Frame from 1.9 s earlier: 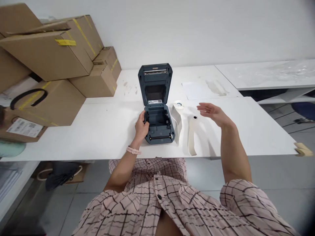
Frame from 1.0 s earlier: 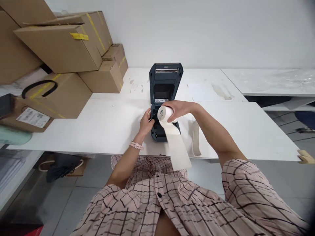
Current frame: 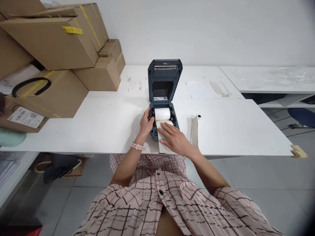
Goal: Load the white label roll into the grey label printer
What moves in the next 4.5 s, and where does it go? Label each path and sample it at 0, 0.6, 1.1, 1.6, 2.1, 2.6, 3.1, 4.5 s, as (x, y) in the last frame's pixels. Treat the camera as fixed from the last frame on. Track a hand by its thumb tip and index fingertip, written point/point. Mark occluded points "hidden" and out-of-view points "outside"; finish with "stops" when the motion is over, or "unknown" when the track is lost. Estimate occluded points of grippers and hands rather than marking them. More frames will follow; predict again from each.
grey label printer with hinged lid: (163, 106) (163, 106) (163, 106) (165, 118) (164, 119) (163, 106) stops
right hand: (160, 141)/(156, 130) (158, 144)/(156, 131) (182, 58)/(173, 54) (179, 124)/(176, 113) (175, 127)/(178, 117) (171, 130)/(170, 121) (173, 129)/(175, 119) (166, 91)/(171, 72)

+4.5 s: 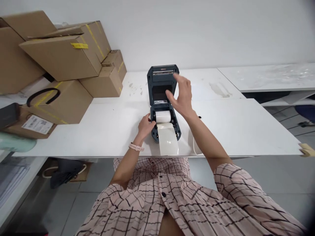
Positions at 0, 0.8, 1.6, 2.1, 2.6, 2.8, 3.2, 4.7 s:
large white label roll: (163, 117) (186, 108) stops
small narrow paper roll: (199, 118) (199, 118) (199, 118) (181, 111) (161, 120) stops
right hand: (165, 94)/(169, 76) (184, 118)/(177, 93) (203, 110)/(200, 104) (180, 119)/(174, 111) (162, 122)/(157, 118) (164, 130)/(160, 129) (163, 133)/(159, 131) (163, 137)/(159, 133)

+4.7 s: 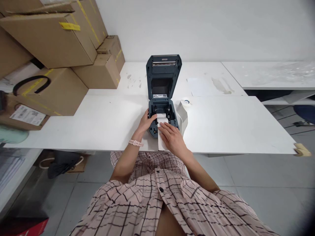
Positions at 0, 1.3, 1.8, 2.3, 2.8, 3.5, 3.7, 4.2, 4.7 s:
grey label printer with hinged lid: (162, 103) (162, 104) (163, 116) (164, 116) (163, 116) (165, 113) (165, 112) (163, 103) (163, 103)
left hand: (156, 114)/(154, 109) (163, 136)/(151, 123) (148, 122)/(142, 113) (160, 129)/(148, 118) (170, 142)/(165, 148) (146, 118)/(147, 109) (147, 110)/(144, 103) (157, 116)/(151, 105) (153, 116)/(146, 103)
right hand: (161, 133)/(157, 128) (187, 51)/(173, 51) (175, 120)/(169, 112) (173, 125)/(170, 114) (174, 125)/(166, 119) (184, 120)/(182, 107) (192, 102)/(187, 89) (169, 87)/(167, 76) (162, 117)/(157, 116)

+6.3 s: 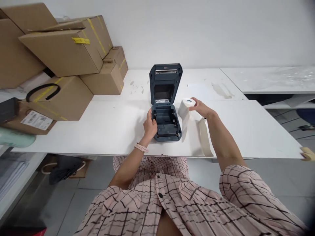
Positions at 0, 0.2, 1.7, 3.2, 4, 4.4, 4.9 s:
grey label printer with hinged lid: (165, 108) (165, 108) (165, 108) (166, 119) stops
large white label roll: (188, 106) (172, 106) (164, 116) hidden hidden hidden hidden
left hand: (154, 119)/(151, 108) (155, 119)/(151, 108) (155, 117)/(153, 110) (158, 123)/(147, 116) (169, 145)/(165, 152) (158, 143)/(156, 149) (154, 129)/(150, 121)
right hand: (186, 109)/(185, 101) (173, 114)/(169, 102) (159, 142)/(156, 129) (176, 129)/(177, 119) (177, 129)/(177, 120) (167, 132)/(163, 128) (184, 128)/(180, 119)

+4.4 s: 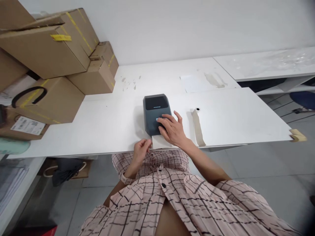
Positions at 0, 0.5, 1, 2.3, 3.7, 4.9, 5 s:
grey label printer with hinged lid: (158, 115) (158, 114) (158, 113) (156, 101) stops
large white label roll: hidden hidden hidden (156, 111) (180, 99) stops
small narrow paper roll: (197, 111) (197, 111) (197, 111) (197, 111) hidden (156, 114) (156, 114)
left hand: (151, 138)/(150, 144) (146, 124)/(143, 116) (141, 123)/(140, 113) (146, 116)/(147, 113) (146, 116)/(148, 113) (149, 115)/(148, 111) (149, 115)/(148, 110)
right hand: (159, 126)/(155, 122) (175, 121)/(172, 112) (181, 116)/(173, 107) (156, 117)/(146, 102) unknown

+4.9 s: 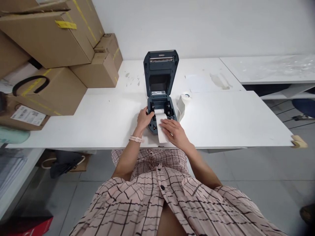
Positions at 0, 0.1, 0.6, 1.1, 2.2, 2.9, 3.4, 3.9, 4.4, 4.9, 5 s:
grey label printer with hinged lid: (160, 100) (160, 100) (160, 100) (160, 100) (162, 111) (162, 112) (162, 112) (162, 112) (164, 107) (162, 99) (161, 99)
left hand: (152, 113)/(152, 109) (153, 112)/(152, 108) (154, 111)/(153, 106) (155, 111)/(152, 106) (143, 109)/(141, 103) (156, 125)/(146, 119) (168, 136)/(161, 143) (144, 125)/(146, 123) (146, 104)/(144, 94) (154, 111)/(147, 104) (154, 111)/(147, 103)
right hand: (163, 129)/(158, 126) (162, 129)/(157, 127) (163, 130)/(158, 127) (163, 130)/(158, 127) (176, 106)/(171, 97) (171, 118)/(170, 105) (172, 117)/(170, 105) (162, 124)/(158, 117) (187, 105)/(188, 89) (171, 78)/(172, 64) (169, 82)/(167, 71)

